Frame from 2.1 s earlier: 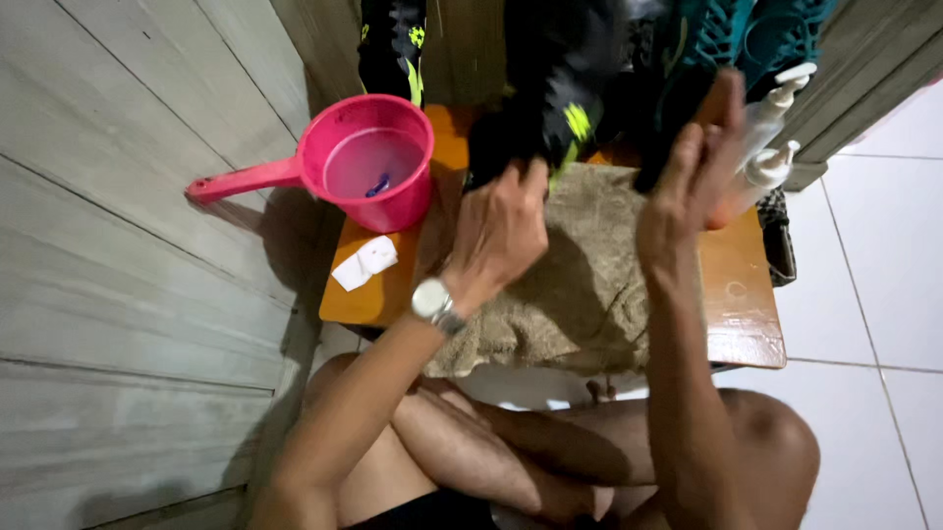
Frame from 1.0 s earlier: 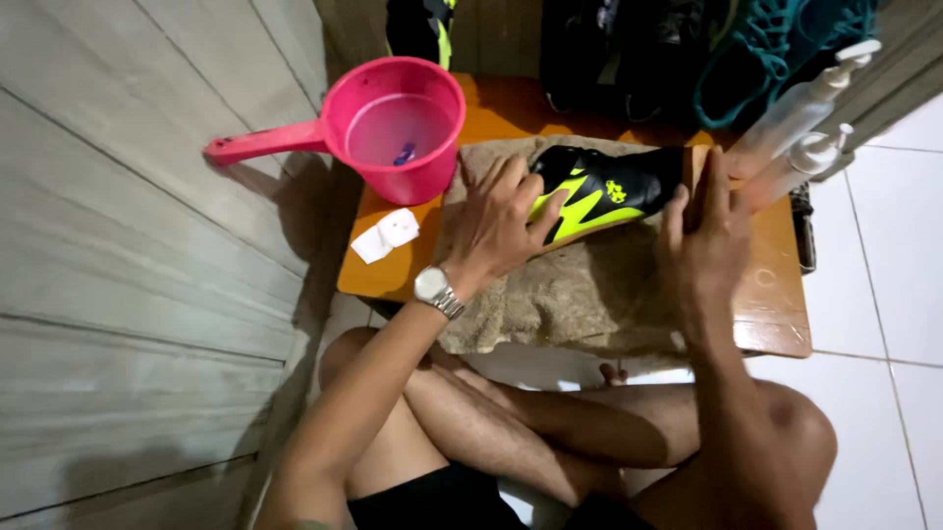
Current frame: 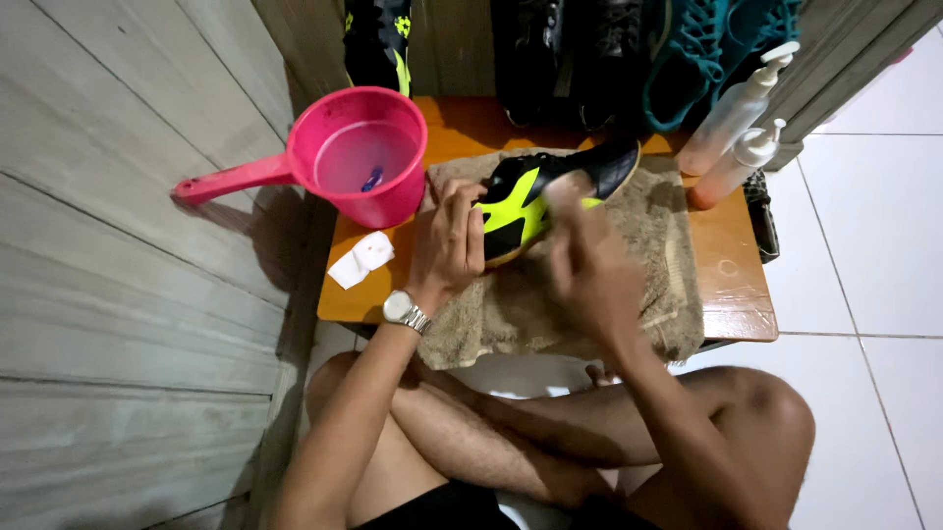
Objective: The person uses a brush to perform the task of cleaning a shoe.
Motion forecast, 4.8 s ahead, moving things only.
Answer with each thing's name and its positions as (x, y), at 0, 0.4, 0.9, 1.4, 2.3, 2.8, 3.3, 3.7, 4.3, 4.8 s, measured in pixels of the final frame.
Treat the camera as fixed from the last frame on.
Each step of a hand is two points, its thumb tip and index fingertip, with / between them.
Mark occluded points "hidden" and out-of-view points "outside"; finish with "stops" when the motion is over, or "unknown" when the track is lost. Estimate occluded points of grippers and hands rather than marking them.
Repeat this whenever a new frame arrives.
black and neon yellow shoe: (538, 196) (559, 195) (553, 208) (557, 209) (556, 216) (562, 227) (558, 212) (545, 222) (548, 219) (545, 209)
wooden shoe brush: (569, 209) (519, 246) (636, 188) (650, 164) (645, 165) (600, 196) (646, 158) (585, 173) (585, 183) (638, 152)
left hand: (477, 207)/(487, 196) (484, 203)/(492, 205) (506, 223)/(488, 226) (509, 233)/(494, 221) (516, 251)/(489, 251) (493, 260)/(506, 202) (496, 244)/(531, 186) (490, 268)/(496, 195) (489, 269)/(484, 190) (487, 258)/(480, 184)
right hand: (549, 234)/(551, 200) (520, 273)/(514, 223) (612, 207)/(625, 170) (632, 172)/(646, 132) (631, 175)/(641, 136) (578, 225)/(573, 178) (637, 186)/(650, 127) (563, 190)/(574, 140) (573, 209)/(572, 158) (620, 187)/(643, 136)

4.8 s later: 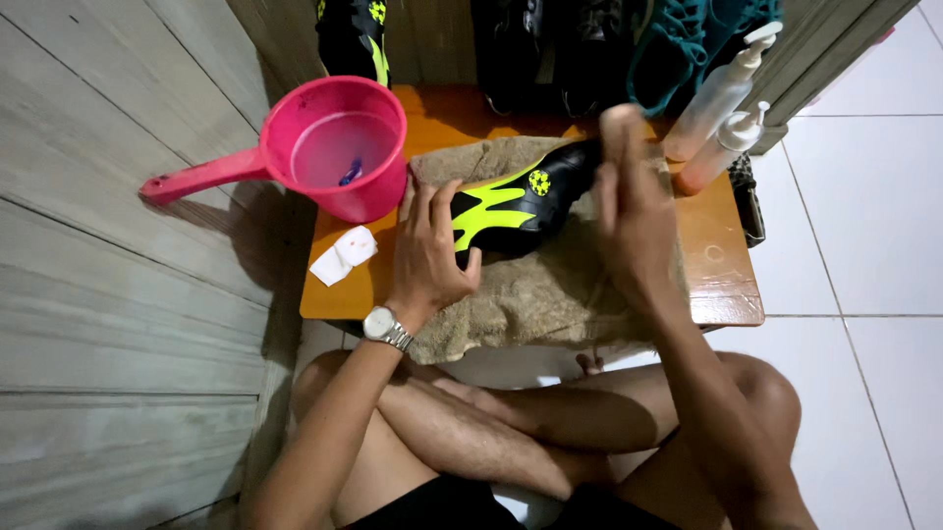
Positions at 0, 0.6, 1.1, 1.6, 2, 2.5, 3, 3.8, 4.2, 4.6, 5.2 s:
wooden shoe brush: (619, 141) (582, 154) (508, 201) (570, 171) (552, 182) (637, 148) (583, 171) (564, 194) (566, 187) (590, 176) (586, 180)
right hand: (602, 177)/(623, 124) (562, 177)/(566, 124) (500, 227)/(492, 188) (550, 212)/(546, 166) (548, 220)/(543, 167) (625, 175)/(645, 120) (571, 204)/(576, 145) (567, 235)/(559, 178) (561, 213)/(566, 159) (587, 204)/(596, 147) (580, 213)/(589, 153)

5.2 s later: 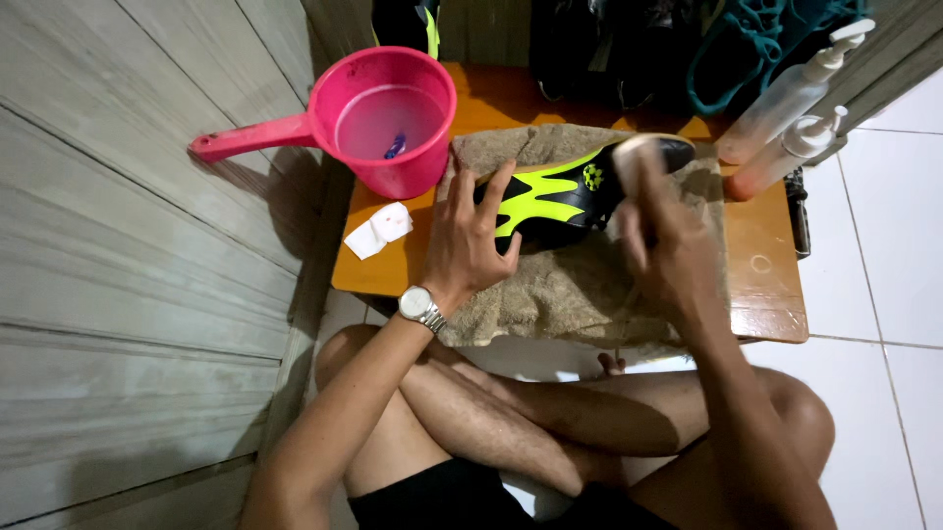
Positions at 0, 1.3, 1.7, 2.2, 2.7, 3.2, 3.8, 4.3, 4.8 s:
black and neon yellow shoe: (575, 193) (575, 190) (574, 191) (570, 195) (562, 183) (549, 184) (572, 193) (570, 182) (568, 190)
wooden shoe brush: (638, 172) (703, 141) (693, 145) (617, 173) (659, 139) (611, 164) (643, 167) (514, 229) (610, 183)
left hand: (515, 237)/(513, 158) (515, 236)/(512, 161) (515, 236)/(511, 160) (513, 236)/(511, 161) (506, 203)/(503, 155) (532, 213)/(495, 164) (493, 163)/(493, 183) (479, 166)/(474, 160) (480, 158)/(494, 173)
right hand: (626, 206)/(645, 144) (679, 165)/(707, 108) (671, 176)/(697, 117) (608, 203)/(613, 146) (637, 167)/(651, 113) (600, 192)/(604, 133) (622, 188)/(640, 129) (514, 267)/(504, 213) (594, 226)/(599, 181)

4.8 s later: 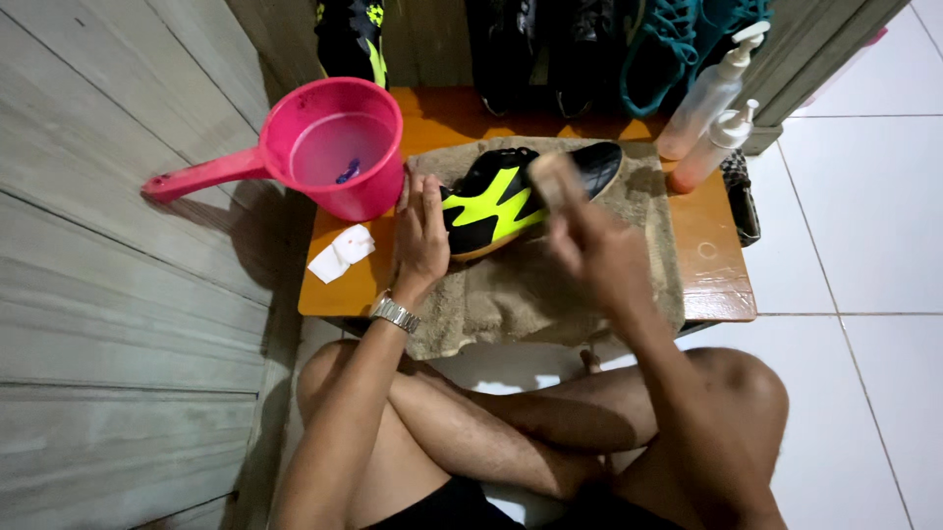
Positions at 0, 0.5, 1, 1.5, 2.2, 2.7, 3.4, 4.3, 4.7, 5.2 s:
black and neon yellow shoe: (516, 199) (526, 204) (516, 201) (525, 191) (515, 205) (530, 213) (530, 209) (534, 210) (532, 205) (511, 225)
wooden shoe brush: (554, 188) (634, 156) (570, 183) (483, 212) (571, 187) (626, 158) (582, 175) (469, 219) (430, 241) (526, 180)
left hand: (427, 176)/(445, 189) (448, 192)/(449, 204) (432, 183)/(445, 197) (417, 187)/(444, 199) (455, 192)/(447, 196) (463, 204)/(451, 206) (490, 251)/(473, 191) (483, 270)/(413, 183) (457, 252)/(424, 194) (491, 265)/(448, 189)
right hand: (544, 231)/(544, 188) (618, 177)/(631, 126) (550, 212)/(557, 152) (481, 249)/(471, 199) (555, 217)/(561, 156) (600, 178)/(602, 133) (580, 204)/(561, 149) (462, 255)/(454, 217) (434, 262)/(410, 226) (506, 206)/(508, 157)

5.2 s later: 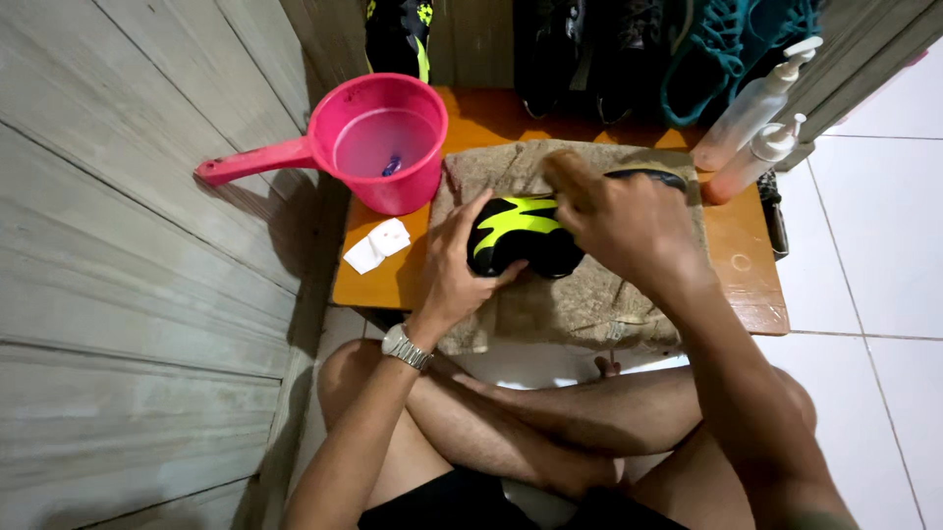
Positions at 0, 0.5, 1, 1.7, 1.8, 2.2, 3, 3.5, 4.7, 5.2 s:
black and neon yellow shoe: (553, 225) (560, 215) (561, 185) (575, 198) (572, 199) (560, 190) (560, 188) (562, 187) (576, 178) (561, 186)
wooden shoe brush: (573, 181) (618, 172) (649, 167) (646, 171) (646, 171) (595, 192) (588, 191) (611, 175) (560, 207) (599, 180)
left hand: (529, 264)/(493, 186) (523, 251)/(489, 181) (513, 189)/(488, 166) (515, 182)/(516, 188) (529, 210)/(502, 201) (514, 176)/(495, 174) (498, 174)/(498, 174) stops
right hand: (553, 205)/(556, 157) (597, 199)/(595, 140) (627, 191)/(635, 140) (634, 197)/(659, 143) (629, 198)/(657, 145) (581, 233)/(599, 173) (575, 236)/(588, 179) (600, 215)/(617, 151) (556, 252)/(555, 202) (592, 226)/(605, 165)

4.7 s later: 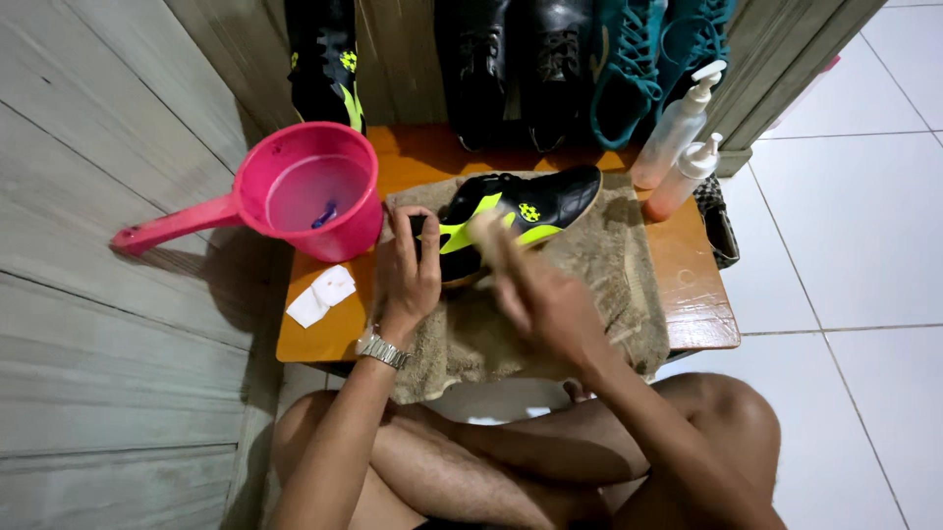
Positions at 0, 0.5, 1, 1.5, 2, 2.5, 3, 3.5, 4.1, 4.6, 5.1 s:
black and neon yellow shoe: (508, 215) (493, 225) (501, 218) (513, 218) (509, 220) (494, 233) (489, 226) (491, 234) (489, 226) (489, 228) (497, 219)
wooden shoe brush: (497, 244) (531, 215) (508, 235) (494, 226) (483, 257) (539, 225) (562, 214) (567, 210) (529, 221) (545, 211) (433, 252)
left hand: (427, 217)/(433, 215) (430, 219)/(433, 218) (431, 218)/(435, 220) (411, 217)/(436, 217) (435, 219)/(433, 218) (427, 220)/(425, 218) (421, 217)/(420, 220) (421, 218)/(425, 223) (412, 213)/(421, 218) (400, 216)/(416, 220) (395, 219)/(422, 222)
right hand: (499, 288)/(490, 241) (531, 260)/(533, 200) (507, 277)/(501, 222) (488, 264)/(492, 206) (491, 293)/(479, 240) (533, 259)/(537, 201) (565, 248)/(561, 195) (564, 240)/(562, 189) (535, 257)/(526, 195) (538, 238)/(549, 179) (434, 293)/(420, 234)

